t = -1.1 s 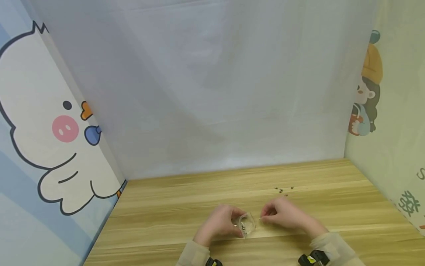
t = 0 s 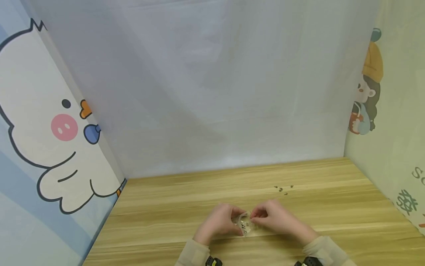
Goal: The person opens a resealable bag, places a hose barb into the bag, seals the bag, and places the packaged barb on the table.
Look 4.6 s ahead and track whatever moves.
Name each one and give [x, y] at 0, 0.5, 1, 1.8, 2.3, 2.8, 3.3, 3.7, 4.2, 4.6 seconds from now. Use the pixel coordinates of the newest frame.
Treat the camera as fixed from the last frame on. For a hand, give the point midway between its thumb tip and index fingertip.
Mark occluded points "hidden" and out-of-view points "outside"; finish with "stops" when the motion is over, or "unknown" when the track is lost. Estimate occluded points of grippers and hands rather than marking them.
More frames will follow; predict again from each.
right hand: [246, 216] [247, 215] [247, 215] [255, 207] [258, 204] [274, 190] [284, 184] stops

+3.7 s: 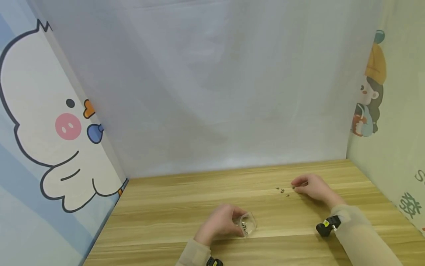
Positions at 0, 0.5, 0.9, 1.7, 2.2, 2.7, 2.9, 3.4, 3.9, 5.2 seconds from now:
small dark screw: [294, 188] [292, 188] [292, 187] [292, 188] [292, 188] [292, 189] [289, 189] [284, 193] [280, 194] [255, 220]
right hand: [286, 184] [284, 184] [285, 185] [286, 185] [285, 185] [284, 186] [282, 187] [277, 189] [273, 190] [250, 216]

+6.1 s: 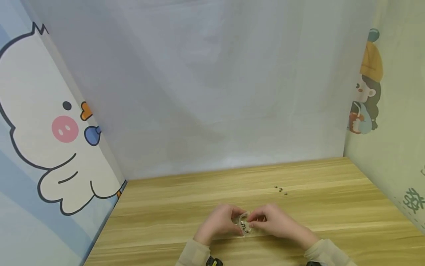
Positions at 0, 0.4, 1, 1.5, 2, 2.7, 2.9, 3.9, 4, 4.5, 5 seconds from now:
right hand: [244, 219] [244, 217] [249, 213] [258, 207] [271, 195] [278, 189] stops

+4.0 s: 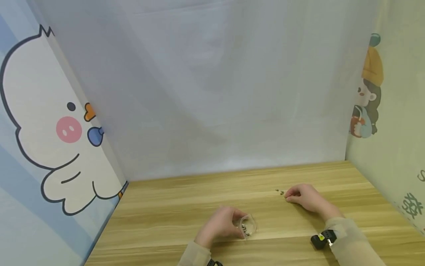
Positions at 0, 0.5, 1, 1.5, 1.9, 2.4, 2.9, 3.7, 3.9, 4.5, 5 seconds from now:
small dark screw: [286, 198] [286, 198] [286, 198] [286, 199] [286, 197] [287, 198] [286, 201] [266, 216] [264, 218] [257, 221] [251, 224]
right hand: [279, 195] [279, 194] [280, 195] [280, 196] [279, 193] [280, 195] [280, 198] [262, 213] [260, 215] [254, 219] [247, 220]

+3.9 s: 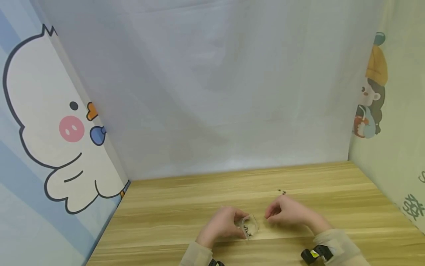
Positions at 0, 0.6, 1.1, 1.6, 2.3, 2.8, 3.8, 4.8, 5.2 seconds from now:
small dark screw: [266, 218] [259, 221] [253, 224] hidden hidden hidden hidden hidden hidden
right hand: [262, 215] [256, 219] [248, 220] [248, 220] [250, 216] [270, 197] [276, 191] stops

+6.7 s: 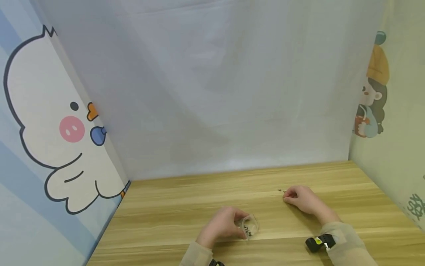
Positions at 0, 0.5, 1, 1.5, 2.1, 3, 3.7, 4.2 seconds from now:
small dark screw: [284, 199] [283, 203] [279, 210] [268, 216] [258, 222] hidden hidden hidden
right hand: [277, 195] [276, 199] [274, 207] [263, 213] [254, 219] stops

